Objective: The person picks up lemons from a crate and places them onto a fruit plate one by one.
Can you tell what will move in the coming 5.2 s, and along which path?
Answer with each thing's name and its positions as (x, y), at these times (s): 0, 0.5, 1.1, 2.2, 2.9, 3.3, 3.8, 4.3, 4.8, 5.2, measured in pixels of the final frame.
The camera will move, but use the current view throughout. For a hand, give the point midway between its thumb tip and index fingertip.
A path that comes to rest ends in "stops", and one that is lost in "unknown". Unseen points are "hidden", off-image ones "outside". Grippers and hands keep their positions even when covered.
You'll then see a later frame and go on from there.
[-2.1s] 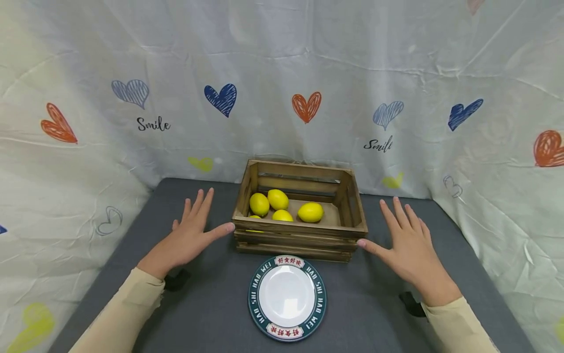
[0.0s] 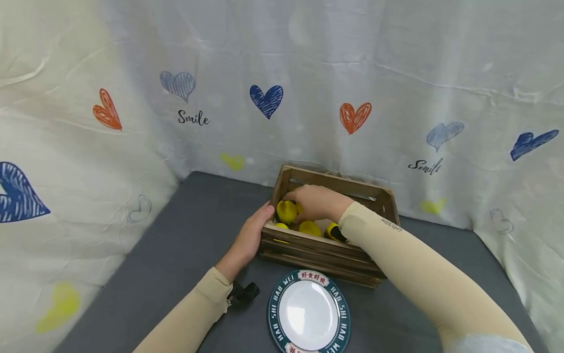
yellow lemon: (286, 211) (287, 213) (289, 213) (335, 220) (313, 285) (303, 292) (302, 295) (296, 292) stops
right hand: (286, 211) (280, 216) (282, 216) (328, 225) (308, 294) (297, 299) (295, 299) (300, 281) (302, 230) (298, 212)

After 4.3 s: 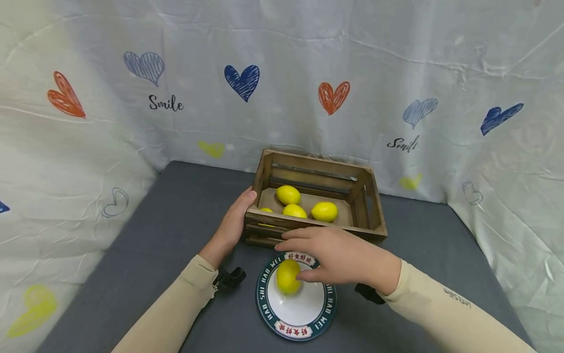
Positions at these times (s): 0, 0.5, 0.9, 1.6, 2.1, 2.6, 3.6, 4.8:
yellow lemon: (266, 211) (266, 211) (266, 211) (266, 211) (267, 212) (268, 212) (272, 210) (322, 263)
right hand: (284, 265) (284, 215) (280, 197) (264, 214) (261, 216) (260, 217) (268, 212) (320, 265)

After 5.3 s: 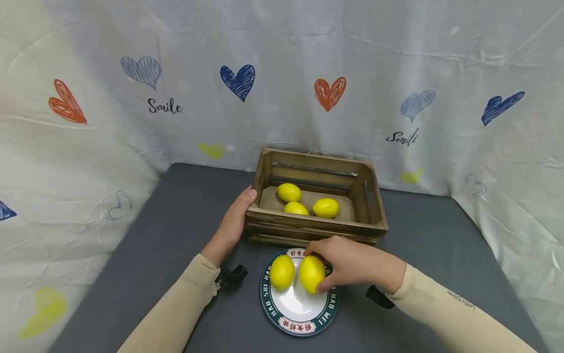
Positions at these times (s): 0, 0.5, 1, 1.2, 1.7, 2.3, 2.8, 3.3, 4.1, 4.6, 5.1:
yellow lemon: (326, 208) (326, 208) (326, 208) (326, 208) (326, 208) (326, 208) (323, 210) (322, 210) (323, 195) (345, 203) (343, 244)
right hand: (308, 275) (303, 273) (305, 268) (307, 252) (306, 203) (311, 207) (314, 214) (315, 214) (317, 203) (335, 209) (334, 253)

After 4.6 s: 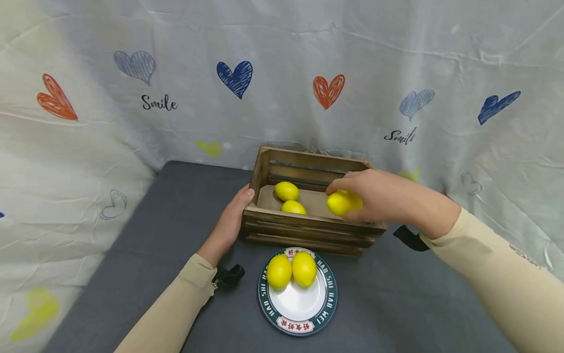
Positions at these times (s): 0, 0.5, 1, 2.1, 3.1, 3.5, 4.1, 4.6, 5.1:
yellow lemon: (344, 203) (343, 244) (334, 286) (324, 294) (320, 287) stops
right hand: (334, 209) (333, 253) (328, 292) (319, 297) (299, 208) (285, 193) (277, 193) (274, 197) (274, 199)

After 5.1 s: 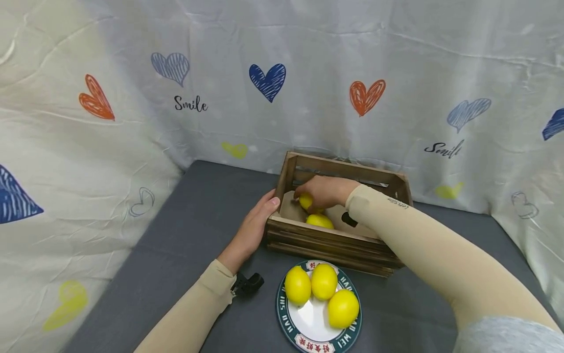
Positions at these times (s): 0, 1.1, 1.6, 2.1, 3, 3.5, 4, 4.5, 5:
yellow lemon: (307, 201) (353, 216) (344, 254) (319, 313) (310, 332) (311, 326) (315, 321) stops
right hand: (298, 206) (336, 223) (330, 264) (310, 328) (302, 346) (304, 336) (310, 264) (314, 208) (311, 217)

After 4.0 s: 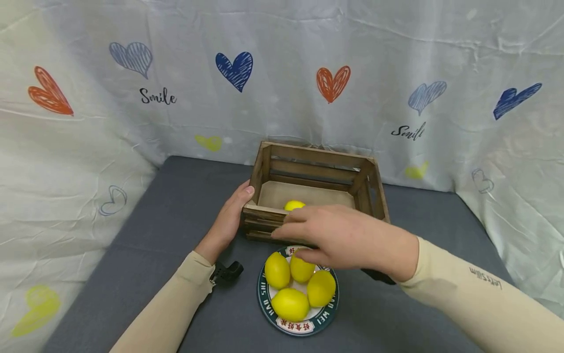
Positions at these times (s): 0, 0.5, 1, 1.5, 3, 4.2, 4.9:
yellow lemon: (296, 207) (296, 207) (296, 207) (292, 208) (332, 197) (319, 314) (322, 307)
right hand: (282, 249) (287, 196) (287, 206) (290, 213) (321, 202) (313, 319) (323, 311)

